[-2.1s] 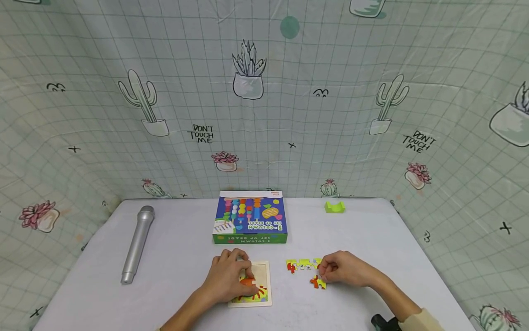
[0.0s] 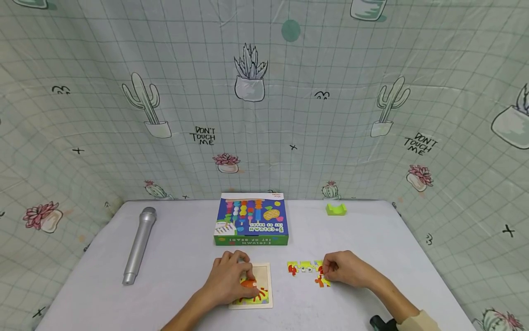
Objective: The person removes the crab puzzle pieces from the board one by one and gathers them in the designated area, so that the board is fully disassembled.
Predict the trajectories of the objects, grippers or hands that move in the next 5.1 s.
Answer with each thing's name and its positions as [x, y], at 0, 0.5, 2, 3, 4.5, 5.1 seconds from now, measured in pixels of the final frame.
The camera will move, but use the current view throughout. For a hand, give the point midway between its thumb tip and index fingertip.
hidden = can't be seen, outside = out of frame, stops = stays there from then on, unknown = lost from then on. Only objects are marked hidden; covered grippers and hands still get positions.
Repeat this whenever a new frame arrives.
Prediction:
left hand: [258, 286] [254, 286] [251, 280] [246, 286] stops
right hand: [326, 273] [302, 274] [254, 280] stops

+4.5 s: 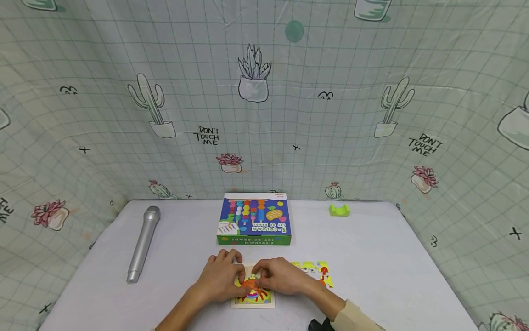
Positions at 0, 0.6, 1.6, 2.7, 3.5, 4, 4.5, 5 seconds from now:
orange crab body puzzle piece: [251, 284] [251, 284] [252, 285] [252, 284] [286, 275] [309, 285] [309, 281] [313, 283]
right hand: [256, 277] [256, 277] [256, 275] [256, 274] [288, 264] [309, 274] stops

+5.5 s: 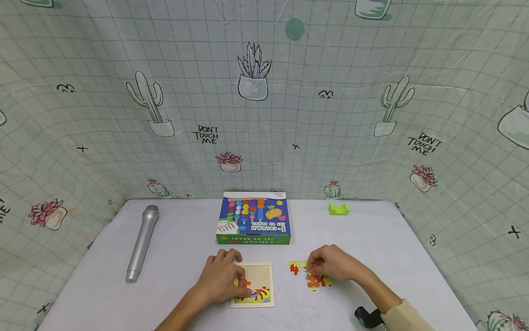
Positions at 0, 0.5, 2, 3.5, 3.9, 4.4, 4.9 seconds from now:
left hand: [249, 289] [248, 289] [245, 291] [249, 277] stops
right hand: [311, 270] [310, 269] [271, 280] [249, 279] [247, 280] [248, 280] [248, 274]

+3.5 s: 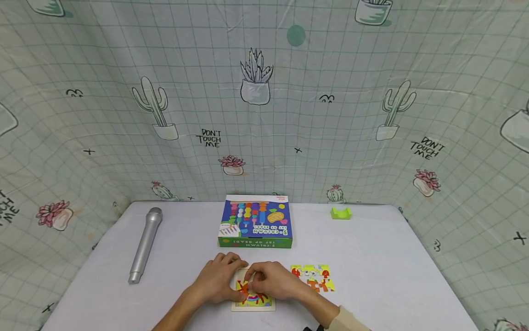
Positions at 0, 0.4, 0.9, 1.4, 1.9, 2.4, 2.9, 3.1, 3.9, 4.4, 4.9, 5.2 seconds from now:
yellow edge puzzle piece with red legs and orange tab: [242, 287] [242, 287] [242, 287] [243, 284] [275, 271] [297, 277] [298, 284] [298, 285] [298, 286] [298, 285] [298, 286] hidden
right hand: [250, 282] [248, 283] [249, 283] [249, 277] [278, 262] [298, 271] [300, 277] [300, 278] [300, 279] [299, 280] [299, 280] [287, 282]

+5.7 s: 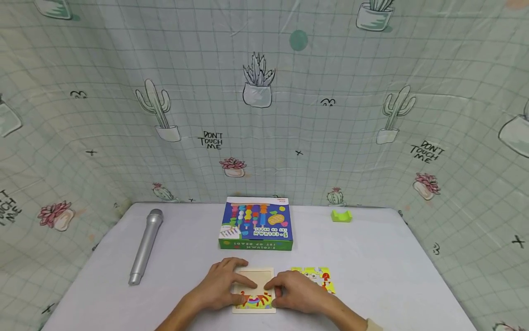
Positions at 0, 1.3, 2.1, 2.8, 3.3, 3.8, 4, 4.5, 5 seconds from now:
corner puzzle piece with red crab legs: [265, 302] [265, 302] [266, 300] [266, 301] [286, 290] [314, 294] [325, 296] [333, 303] [330, 300]
right hand: [269, 295] [268, 296] [268, 292] [270, 291] [288, 282] [316, 285] [326, 288] stops

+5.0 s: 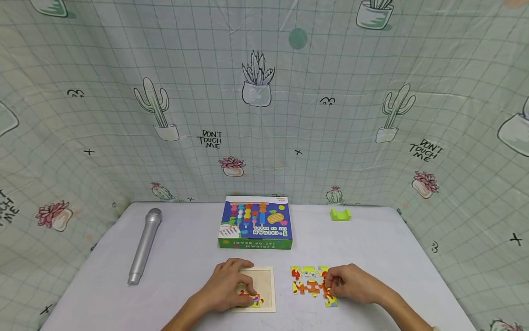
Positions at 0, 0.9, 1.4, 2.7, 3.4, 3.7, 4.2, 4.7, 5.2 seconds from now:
right hand: [329, 288] [329, 288] [329, 289] [327, 292] [318, 290] [299, 287] [265, 295] [262, 297] [261, 296]

